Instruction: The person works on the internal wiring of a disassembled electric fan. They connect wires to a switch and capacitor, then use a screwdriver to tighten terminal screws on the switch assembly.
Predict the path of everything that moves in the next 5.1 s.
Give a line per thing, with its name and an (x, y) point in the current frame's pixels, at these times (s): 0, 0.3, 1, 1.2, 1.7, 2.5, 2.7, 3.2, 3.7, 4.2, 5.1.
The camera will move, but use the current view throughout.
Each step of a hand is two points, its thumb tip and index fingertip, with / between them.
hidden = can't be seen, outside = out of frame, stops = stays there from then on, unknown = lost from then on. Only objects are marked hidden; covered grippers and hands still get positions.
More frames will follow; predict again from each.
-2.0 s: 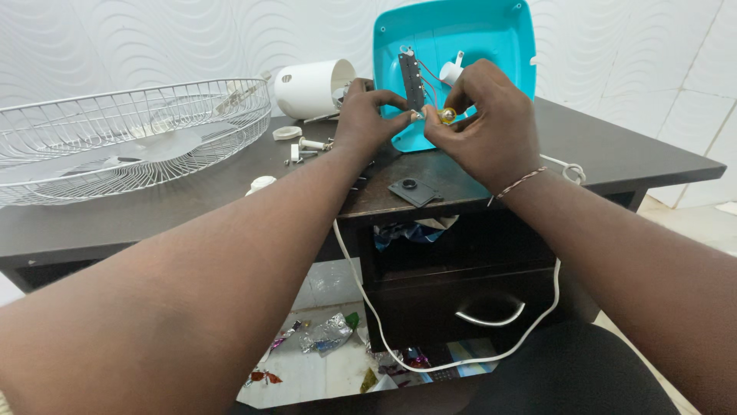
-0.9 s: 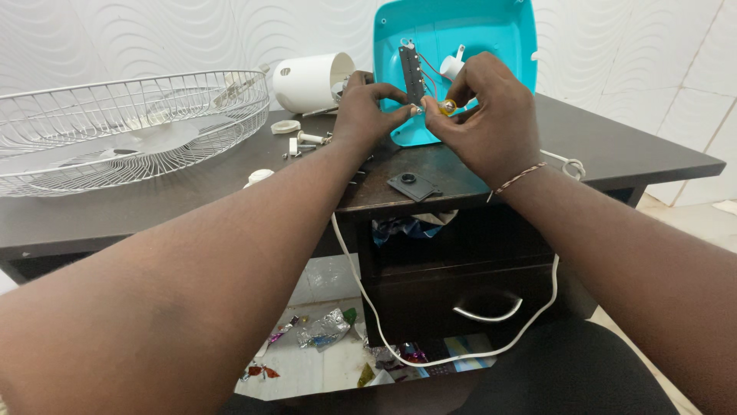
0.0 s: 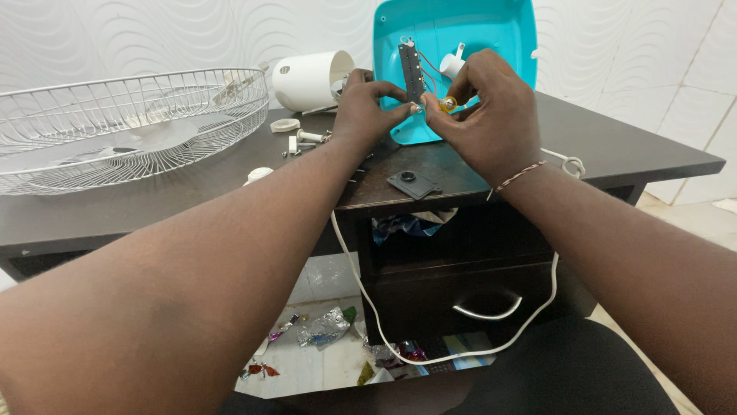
yellow-handled screwdriver: (446, 104) (444, 105) (451, 94) (446, 96) (443, 88) (451, 90) (494, 90) (474, 96) (470, 98) (469, 99) (453, 116)
left hand: (413, 113)/(402, 98) (413, 114)/(402, 98) (414, 113)/(403, 99) (413, 113)/(402, 99) (412, 113)/(403, 99) (413, 113)/(403, 99) (408, 100)/(392, 87) (438, 134)/(440, 127) (430, 138)/(422, 137) (428, 142)/(422, 137) (423, 98)/(410, 102)
right hand: (423, 99)/(457, 98) (422, 101)/(456, 99) (446, 79)/(479, 83) (436, 85)/(470, 86) (426, 95)/(442, 82) (455, 73)/(469, 57) (510, 47)/(511, 37) (459, 95)/(465, 93) (453, 99)/(458, 99) (452, 97)/(456, 99) (426, 110)/(426, 105)

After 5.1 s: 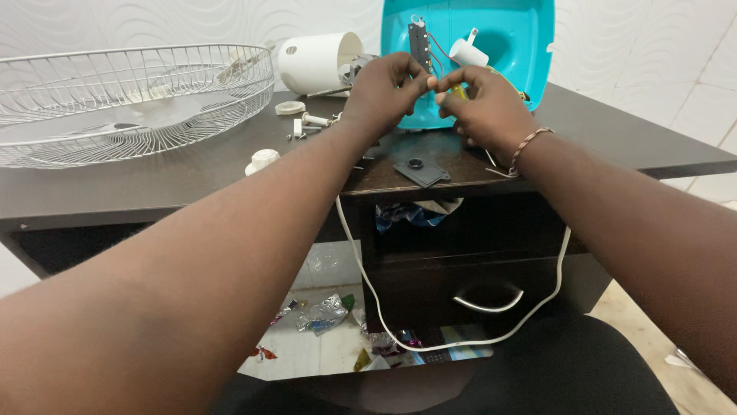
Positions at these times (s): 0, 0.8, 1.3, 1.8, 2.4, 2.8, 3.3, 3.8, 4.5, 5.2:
yellow-handled screwdriver: (465, 101) (472, 126) (474, 144) (472, 144) (469, 143) (472, 144) (480, 111) (469, 141) (465, 113) (463, 111)
left hand: (435, 82)/(421, 86) (421, 64)/(419, 73) (418, 82)/(384, 59) (421, 97)/(388, 66) stops
right hand: (438, 94)/(438, 90) (434, 75)/(436, 81) (427, 93)/(434, 97) (424, 94)/(435, 100) (423, 96)/(433, 99) (440, 88)/(439, 97) (461, 69)/(482, 61) (470, 136)/(476, 134) (462, 107)/(452, 120) (458, 109)/(450, 120)

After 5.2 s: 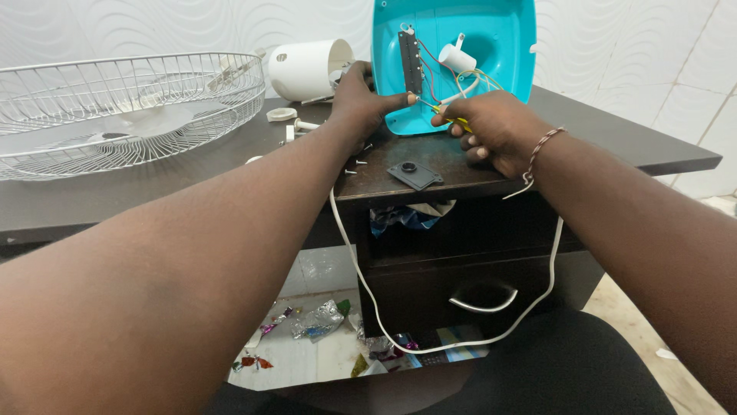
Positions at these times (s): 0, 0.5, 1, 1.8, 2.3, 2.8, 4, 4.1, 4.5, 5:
right hand: (445, 114)/(439, 125) (451, 101)/(431, 120) (433, 98)/(423, 110) (436, 102)/(427, 110) (439, 98)/(418, 112) (435, 85)/(417, 98) (444, 86)/(416, 101) (443, 84)/(412, 101) (446, 92)/(419, 105) (436, 105)/(406, 106)

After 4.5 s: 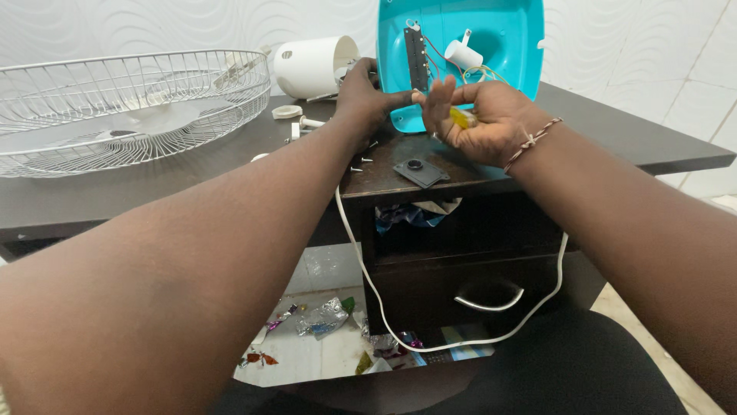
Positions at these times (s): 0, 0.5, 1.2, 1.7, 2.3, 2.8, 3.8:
yellow-handled screwdriver: (455, 115) (447, 120) (444, 117) (453, 114) (435, 98) (434, 124) (438, 113)
right hand: (451, 90)/(424, 103) (442, 104)/(411, 104) (442, 95)/(412, 104) (440, 84)/(420, 101) (438, 82)/(420, 93) (435, 99)/(410, 103) (450, 94)/(422, 96)

